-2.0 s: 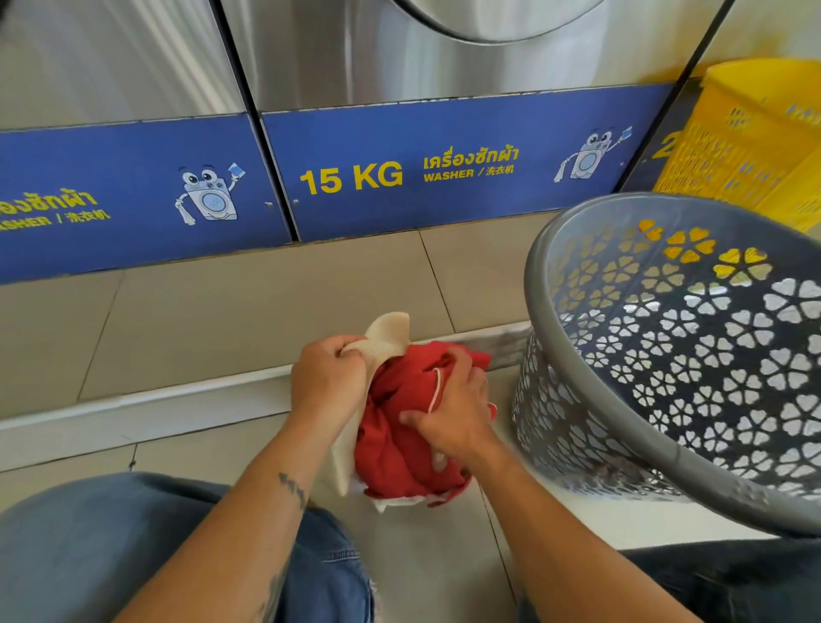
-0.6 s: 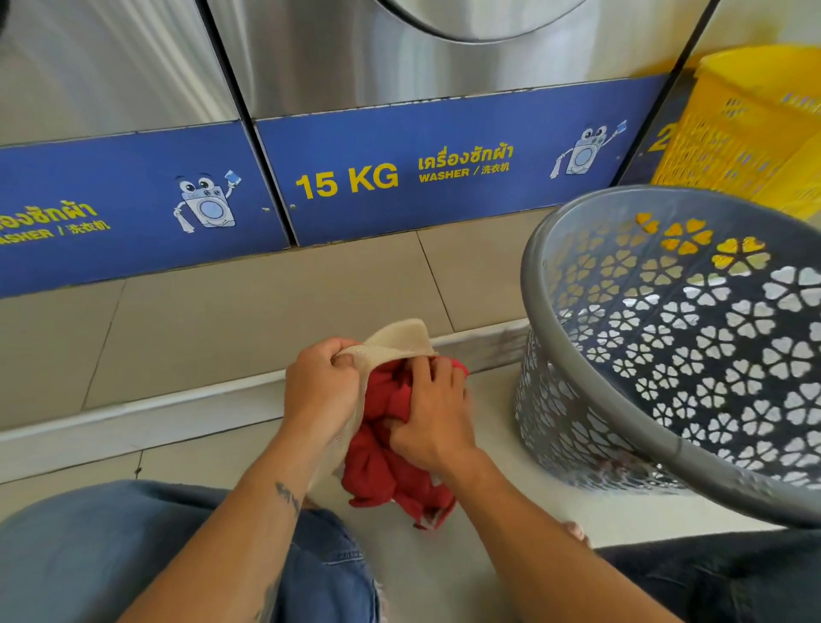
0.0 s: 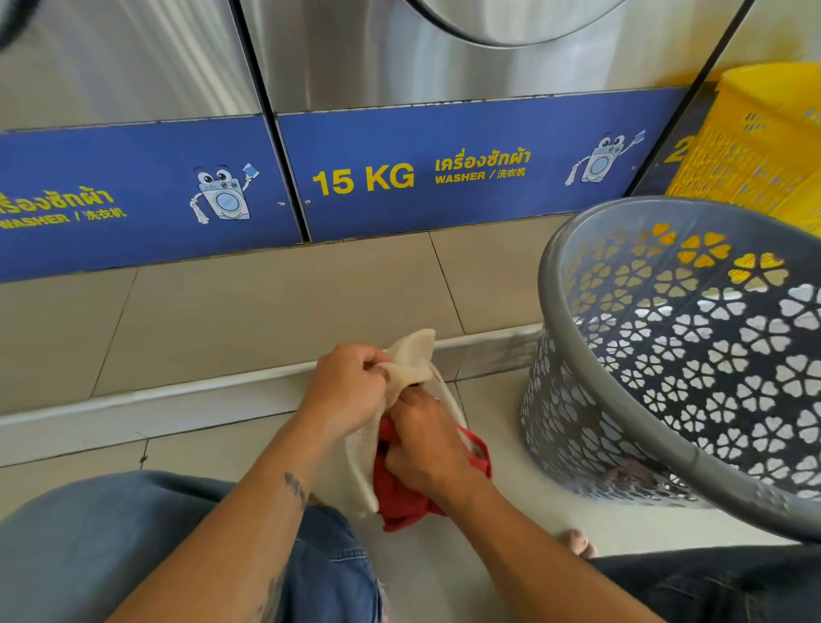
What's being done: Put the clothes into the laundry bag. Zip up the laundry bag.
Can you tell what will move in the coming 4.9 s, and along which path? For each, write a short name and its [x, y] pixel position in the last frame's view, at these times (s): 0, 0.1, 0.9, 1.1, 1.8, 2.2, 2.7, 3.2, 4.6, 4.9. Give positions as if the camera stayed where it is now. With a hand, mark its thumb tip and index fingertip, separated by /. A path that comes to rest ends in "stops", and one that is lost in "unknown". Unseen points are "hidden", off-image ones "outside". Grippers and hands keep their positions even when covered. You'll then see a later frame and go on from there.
red garment with white drawstring: [408, 488] [424, 484] [419, 443] [389, 419] [390, 423] [409, 427] [422, 435] [418, 445] [417, 497] [423, 525]
cream mesh laundry bag: [366, 443] [379, 443] [364, 441] [360, 447] [365, 433] [375, 467] [417, 517] [400, 507] [386, 526] [380, 545]
left hand: [382, 367]/[400, 372] [384, 368]/[398, 377] [369, 370]/[385, 365] [359, 366]/[382, 354] [367, 373]/[398, 369] [344, 391]/[391, 382] [355, 422]/[389, 409] [370, 410]/[388, 405] [379, 471]/[408, 458] [383, 485]/[405, 482]
right hand: [395, 447]/[376, 406] [410, 436]/[395, 409] [429, 472]/[437, 429] [397, 430]/[389, 394] [383, 408]/[390, 369] [411, 419]/[411, 391] [411, 430]/[408, 380] [419, 451]/[419, 422] [434, 397]/[401, 384] [420, 428]/[382, 418]

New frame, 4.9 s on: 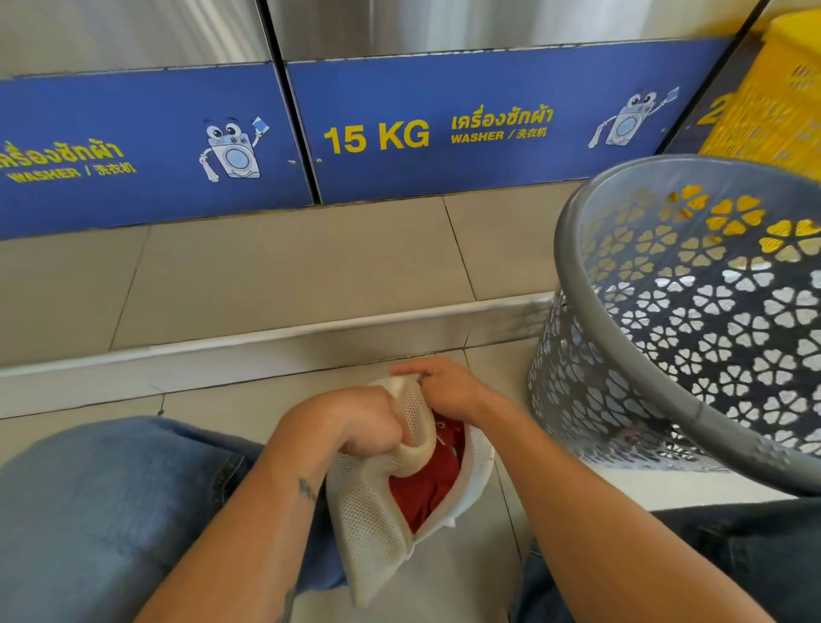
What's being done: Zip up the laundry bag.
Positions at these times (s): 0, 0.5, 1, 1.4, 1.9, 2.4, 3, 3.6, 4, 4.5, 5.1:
cream mesh laundry bag: [387, 495] [388, 493] [387, 498] [393, 495] [385, 453] [397, 469] [385, 462] [366, 442] [368, 440] [369, 440] [367, 434]
left hand: [392, 438]/[413, 437] [387, 362]/[402, 350] [411, 416]/[422, 393] [390, 375]/[398, 385] [315, 381]/[312, 378] [398, 410]/[413, 414] [392, 404]/[410, 396] [419, 441]/[428, 437] [417, 426]/[428, 425] [419, 422]/[424, 416] [404, 474]/[425, 409]
right hand: [429, 388]/[391, 377] [417, 396]/[408, 397] [429, 396]/[425, 397] [427, 382]/[422, 386] [454, 435]/[446, 433] [448, 434]/[442, 433] [450, 470]/[438, 459] [424, 487]/[420, 480] [423, 476]/[417, 473] [420, 483]/[414, 480] [448, 458]/[439, 457]

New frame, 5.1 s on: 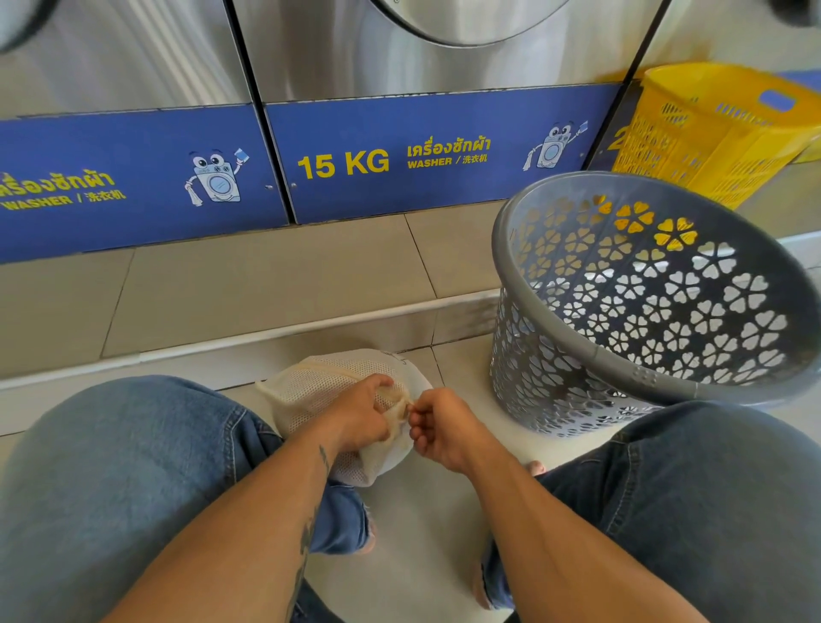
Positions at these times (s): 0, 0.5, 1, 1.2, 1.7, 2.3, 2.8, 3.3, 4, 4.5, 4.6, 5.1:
left hand: [380, 436]/[396, 384] [377, 426]/[407, 398] [390, 421]/[408, 399] [387, 406]/[403, 403] [383, 403]/[389, 410] [388, 410]/[384, 413] [384, 404]/[394, 406] [381, 406]/[389, 407] [374, 407]/[377, 395] [373, 398]/[374, 389] [373, 396]/[375, 387] [369, 374]/[373, 361]
right hand: [417, 418]/[409, 417] [406, 427]/[398, 418] [400, 427]/[401, 421] [394, 425]/[389, 423] [387, 422]/[377, 415] [398, 425]/[392, 428] [401, 432]/[395, 419] [397, 433]/[379, 420] [383, 456]/[376, 435] [393, 448]/[393, 429] [391, 449]/[393, 428] [389, 429]/[390, 409]

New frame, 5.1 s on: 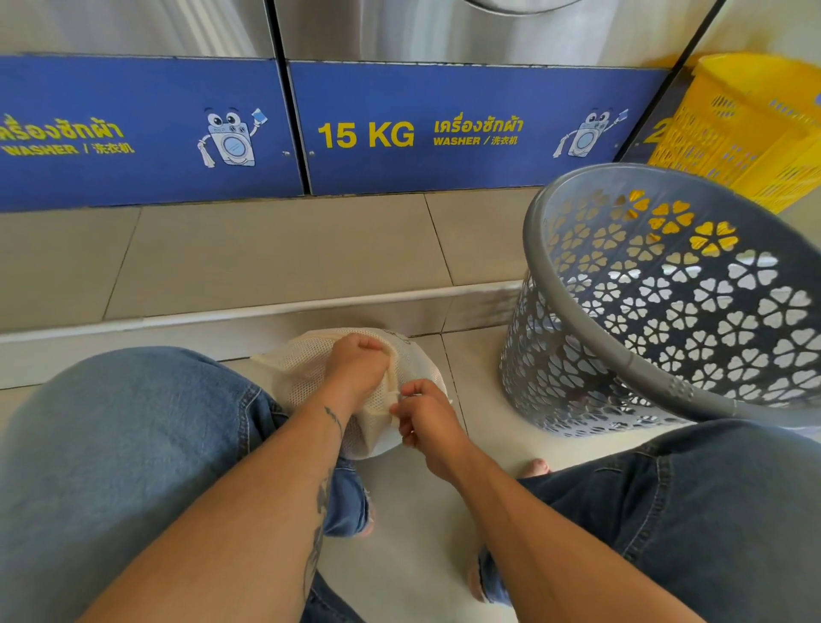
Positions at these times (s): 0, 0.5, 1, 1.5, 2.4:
cream mesh laundry bag: [359, 388] [357, 385] [380, 382] [379, 393] [340, 258]
left hand: [381, 360]/[385, 346] [370, 346]/[371, 334] [406, 328]/[423, 315] [325, 358]/[321, 365] [287, 272]/[273, 229]
right hand: [398, 419]/[400, 398] [399, 414]/[396, 397] [400, 392]/[401, 393] [442, 364]/[471, 359] [410, 241]/[433, 223]

